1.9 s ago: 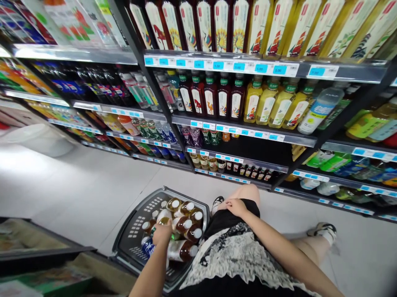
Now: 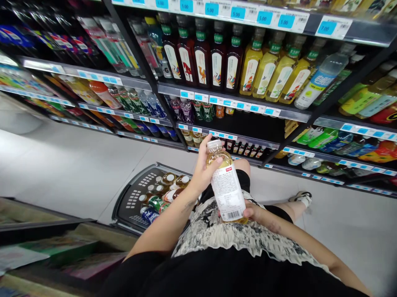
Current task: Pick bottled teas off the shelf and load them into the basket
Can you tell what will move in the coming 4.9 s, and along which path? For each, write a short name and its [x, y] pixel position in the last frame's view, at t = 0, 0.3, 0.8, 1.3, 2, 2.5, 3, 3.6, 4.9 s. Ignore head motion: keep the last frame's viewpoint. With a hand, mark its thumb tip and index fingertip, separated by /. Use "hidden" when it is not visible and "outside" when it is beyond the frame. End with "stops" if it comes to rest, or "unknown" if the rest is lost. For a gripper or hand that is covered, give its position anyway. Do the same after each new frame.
yellow tea bottle with white illustrated label: [226, 183] [228, 181] [227, 182] [227, 183] [219, 172] [213, 186] [219, 183] [240, 169] [242, 179]
left hand: [222, 158]/[212, 134] [233, 186]/[209, 142] [225, 200]/[208, 149] [226, 202]/[206, 150] [224, 181]/[219, 156] [184, 160]/[227, 150] [218, 157]/[241, 139] [235, 172]/[217, 139] [239, 187]/[221, 144]

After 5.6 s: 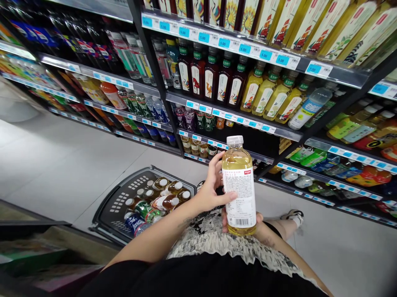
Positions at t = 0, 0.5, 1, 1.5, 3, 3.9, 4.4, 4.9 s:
yellow tea bottle with white illustrated label: [239, 188] [241, 190] [241, 190] [242, 190] [216, 183] [204, 169] [233, 147] [241, 141]
left hand: [237, 197]/[224, 153] [239, 199]/[227, 154] [240, 199]/[227, 154] [240, 201]/[227, 154] [200, 154]/[209, 156] [206, 163]/[203, 163] [233, 143]/[234, 142] [246, 140]/[248, 138]
right hand: [259, 221]/[226, 212] [260, 223]/[227, 214] [259, 223]/[226, 214] [259, 223]/[227, 214] [226, 204]/[232, 181] [255, 199]/[263, 189] [261, 184]/[271, 181] [260, 182]/[270, 180]

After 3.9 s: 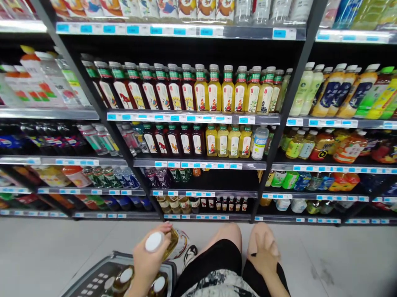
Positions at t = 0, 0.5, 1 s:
yellow tea bottle with white illustrated label: [167, 243] [196, 203] [213, 189]
left hand: [169, 233]/[167, 233] [196, 198]/[196, 198] [218, 186]/[218, 184]
right hand: [251, 255]/[257, 234] [253, 228]/[263, 220] [251, 227]/[260, 219]

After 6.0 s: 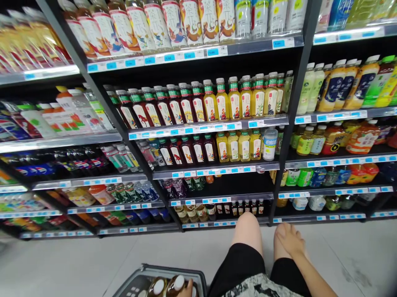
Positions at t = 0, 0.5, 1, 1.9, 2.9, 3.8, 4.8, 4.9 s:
yellow tea bottle with white illustrated label: hidden outside [182, 283] [222, 247] [224, 258] [226, 255] [223, 257] [224, 258]
right hand: [281, 232]/[286, 224] [282, 231]/[288, 223] [243, 230]/[246, 221] [239, 245]/[228, 274] [231, 248]/[223, 274] [231, 248]/[224, 270] [228, 251]/[222, 273] [228, 251]/[223, 274]

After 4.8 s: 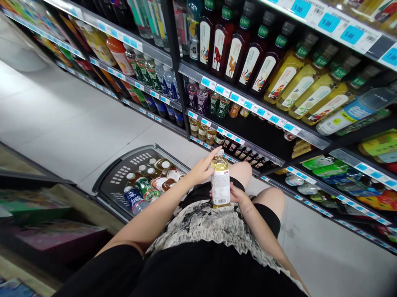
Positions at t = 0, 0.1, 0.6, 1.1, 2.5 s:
left hand: [213, 169]/[222, 146] [213, 169]/[222, 147] [213, 171]/[220, 147] [212, 172]/[219, 147] [235, 172]/[234, 155]
right hand: [224, 177]/[212, 186] [224, 177]/[212, 186] [224, 178]/[212, 186] [224, 180]/[213, 186] [233, 197]/[216, 187]

